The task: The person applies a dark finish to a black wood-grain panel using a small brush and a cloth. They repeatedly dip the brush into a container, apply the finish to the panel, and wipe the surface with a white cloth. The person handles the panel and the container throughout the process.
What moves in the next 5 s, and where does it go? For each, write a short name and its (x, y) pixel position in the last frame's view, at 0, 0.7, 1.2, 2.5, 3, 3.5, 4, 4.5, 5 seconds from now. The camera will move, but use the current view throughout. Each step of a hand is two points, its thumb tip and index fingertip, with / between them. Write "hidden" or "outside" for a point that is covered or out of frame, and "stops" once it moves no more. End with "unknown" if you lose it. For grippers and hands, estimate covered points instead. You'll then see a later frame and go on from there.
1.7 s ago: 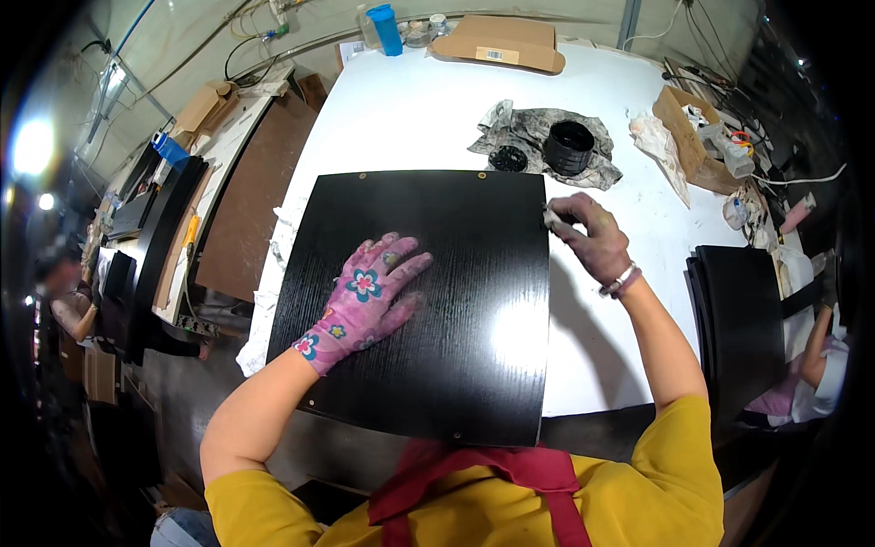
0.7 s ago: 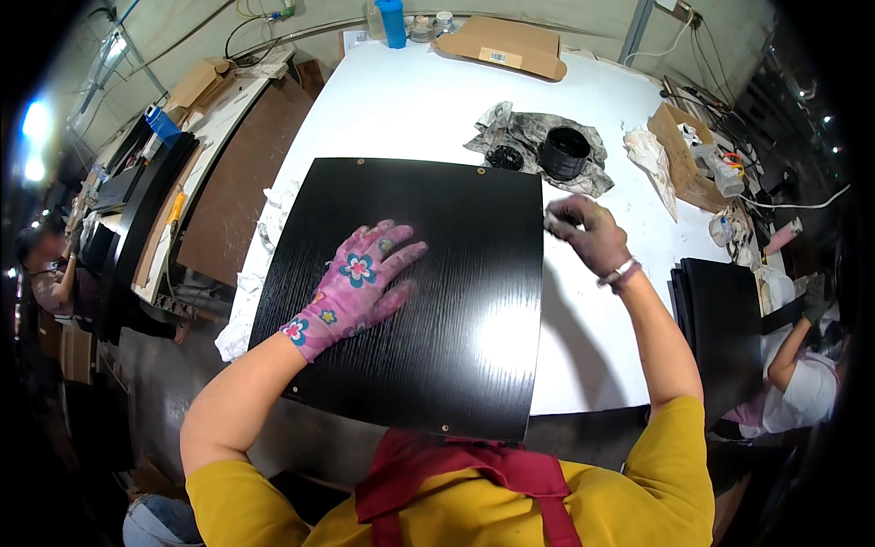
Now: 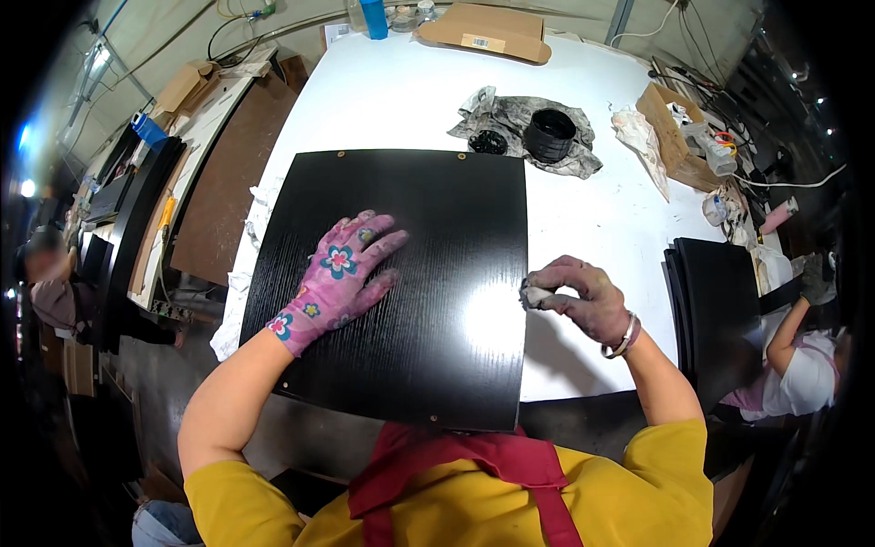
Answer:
small stained cloth applicator pad: (533, 295) (535, 247) (528, 263) (509, 472) (540, 301) (550, 250) (565, 264) (528, 204) (521, 201)
left hand: (386, 274)/(401, 234) (381, 267)/(398, 228) (381, 264)/(398, 226) (392, 259)/(400, 223) (397, 274)/(409, 237) (402, 284)/(416, 243) (388, 278)/(409, 241) (372, 269)/(397, 238) (369, 264)/(390, 231)
right hand: (541, 291)/(537, 272) (539, 265)/(535, 242) (532, 280)/(531, 259) (525, 468)/(521, 454) (537, 303)/(548, 284) (548, 250)/(556, 239) (567, 258)/(568, 249) (533, 207)/(529, 189) (522, 205)/(518, 189)

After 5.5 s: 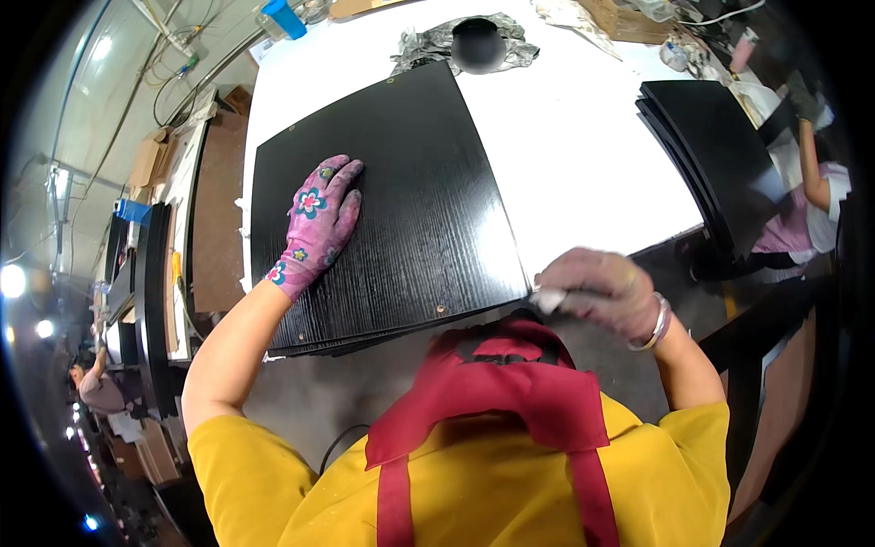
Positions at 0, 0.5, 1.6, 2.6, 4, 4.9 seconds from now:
small stained cloth applicator pad: (545, 299) (522, 238) (523, 200) (521, 249) (326, 343) (270, 363)
left hand: (353, 194)/(356, 162) (361, 198)/(363, 166) (360, 196)/(362, 164) (360, 195)/(362, 165) (317, 209)/(319, 177) (319, 204)/(320, 178)
right hand: (561, 308)/(545, 284) (534, 249)/(519, 226) (532, 220)/(523, 199) (540, 263)/(527, 239) (330, 350)/(329, 338) (275, 370)/(268, 356)

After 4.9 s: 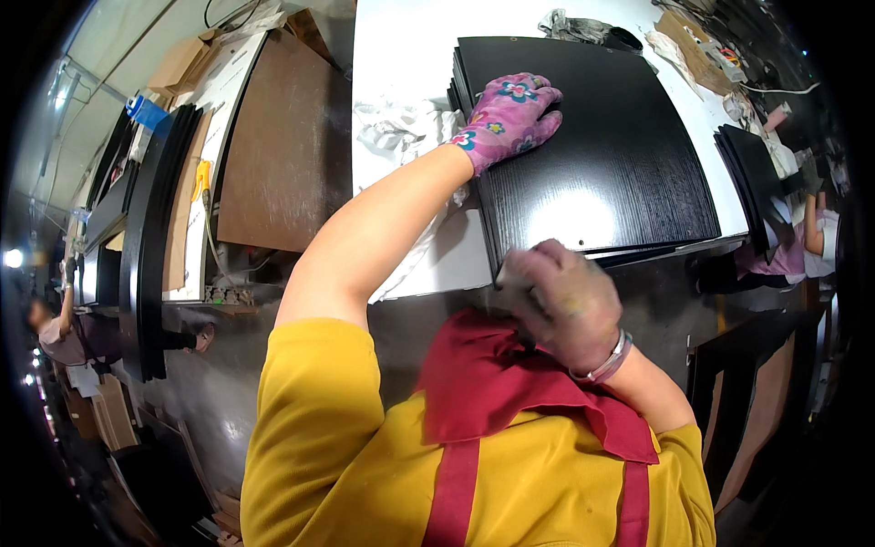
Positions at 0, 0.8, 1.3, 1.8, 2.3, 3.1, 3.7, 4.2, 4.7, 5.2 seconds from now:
small stained cloth applicator pad: (507, 278) (594, 118) (708, 104) (614, 80) hidden hidden hidden hidden hidden hidden
clear plastic cup of black paste: (600, 47) (600, 47) (600, 47) (600, 47) (600, 47) (636, 3) (691, 234) (536, 195) (512, 155) (450, 145)
narrow metal spatula: hidden hidden hidden hidden hidden hidden (604, 146) (566, 205) (534, 138) (487, 131)
left hand: (557, 116)/(555, 93) (449, 202)/(438, 166) (433, 230)/(430, 196) (576, 200)/(580, 159) (599, 211)/(590, 166) (591, 99)/(554, 72) (632, 245)/(553, 109) (535, 214)/(425, 169) (505, 198)/(451, 109) (471, 207)/(422, 109)
right hand: (511, 289)/(511, 266) (609, 115)/(587, 91) (711, 97)/(701, 87) (613, 78)/(613, 75) (596, 64)/(592, 47) (655, 9)/(638, 2) (659, 133)/(591, 86) (613, 232)/(588, 185) (551, 155)/(533, 130) (519, 150)/(503, 126)

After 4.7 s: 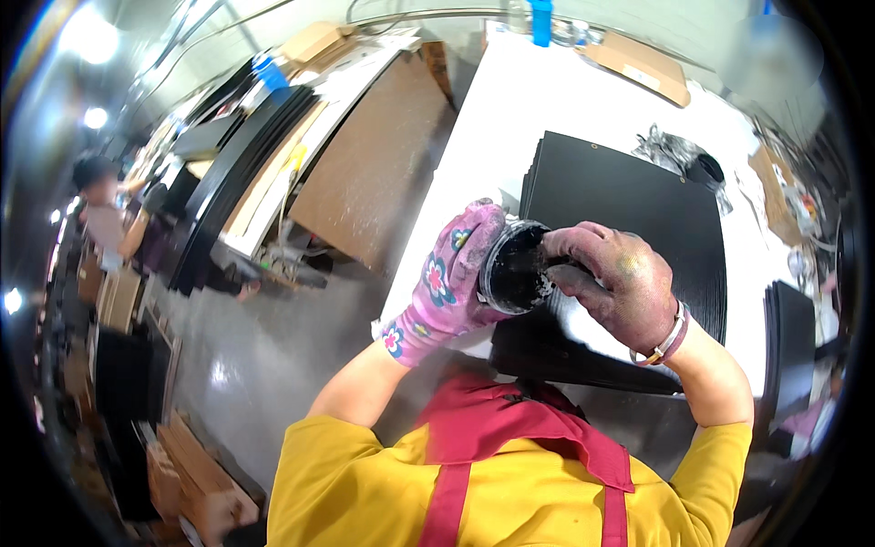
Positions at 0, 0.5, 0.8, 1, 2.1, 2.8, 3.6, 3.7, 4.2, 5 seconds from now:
clear plastic cup of black paste: (517, 267) (488, 240) (489, 245) (490, 249) (470, 249) (501, 247) (512, 247) stops
narrow metal spatula: (550, 257) (523, 239) (525, 258) (531, 262) (560, 406) (499, 404) (497, 389) (497, 392) (489, 407) (495, 417)
left hand: (521, 294)/(494, 210) (495, 290)/(482, 195) (496, 297)/(489, 202) (493, 293)/(484, 203) (461, 298)/(490, 206) (488, 302)/(539, 209) (485, 297)/(545, 216) (488, 298)/(545, 216) (491, 299)/(545, 214) (494, 292)/(542, 210)
right hand: (561, 275)/(552, 249) (542, 261)/(535, 236) (550, 263)/(548, 256) (557, 265)/(553, 260) (563, 421)/(545, 408) (486, 422)/(491, 409) (486, 397)/(489, 392) (482, 398)/(487, 395) (481, 414)/(485, 407) (488, 427)/(489, 420)

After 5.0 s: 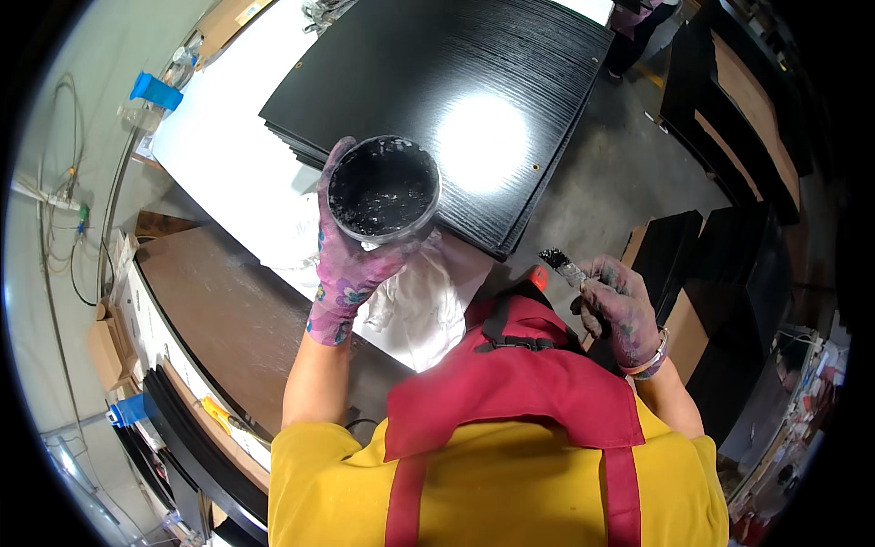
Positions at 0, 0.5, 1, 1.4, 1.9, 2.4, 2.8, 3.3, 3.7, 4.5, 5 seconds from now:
small stained cloth applicator pad: hidden hidden hidden hidden hidden hidden hidden hidden hidden outside (358, 11)
clear plastic cup of black paste: (383, 190) (388, 191) (398, 188) (401, 192) (435, 275) (479, 281) (591, 165) (652, 66) outside outside outside
narrow metal spatula: (567, 271) (544, 266) (546, 257) (532, 286) (555, 233) (585, 188) (611, 142) (611, 142) (611, 142) hidden hidden
left hand: (429, 235)/(346, 146) (434, 236)/(346, 146) (435, 234)/(352, 142) (436, 242)/(352, 145) (453, 316)/(390, 215) (504, 325)/(447, 209) (629, 229)/(530, 105) (664, 130)/(590, 32) (445, 186)/(377, 148) (544, 127)/(501, 117) (541, 125)/(498, 114)
right hand: (585, 282)/(575, 279) (562, 282)/(547, 275) (561, 273)/(548, 269) (556, 291)/(544, 292) (602, 269)/(594, 246) (506, 292)/(497, 270) (728, 186)/(668, 8) (697, 93)/outside outside outside (364, 10)/(358, 11)

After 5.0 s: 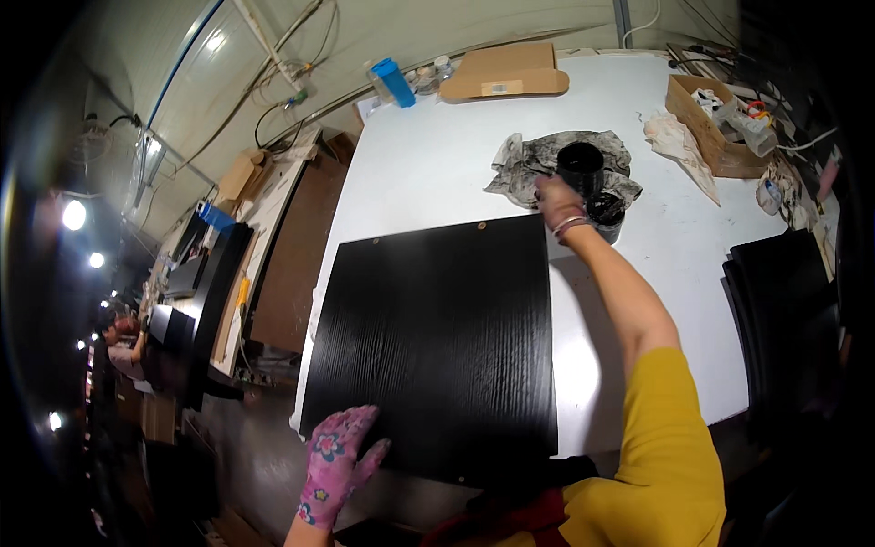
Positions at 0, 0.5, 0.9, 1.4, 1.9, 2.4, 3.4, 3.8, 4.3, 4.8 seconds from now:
small stained cloth applicator pad: (539, 189) (591, 201) (636, 200) (630, 182) (629, 178) (613, 152) (602, 150) (590, 151) (596, 151) (594, 140)
small dark brush: hidden hidden hidden hidden hidden (564, 149) (578, 148) (584, 149) (569, 152) (562, 148)
left hand: (382, 442)/(372, 411) (399, 415)/(388, 380) (556, 195)/(556, 182) (556, 176)/(557, 161) (564, 177)/(562, 175) (551, 141)/(550, 146) (561, 141)/(553, 146) (576, 149)/(570, 151) (550, 152)/(548, 154) (538, 157)/(544, 161)
right hand: (543, 193)/(540, 187) (606, 197)/(588, 177) (653, 192)/(625, 180) (644, 181)/(629, 175) (637, 173)/(620, 168) (608, 157)/(604, 146) (602, 150)/(596, 144) (592, 149)/(590, 140) (602, 150)/(596, 145) (606, 140)/(599, 138)

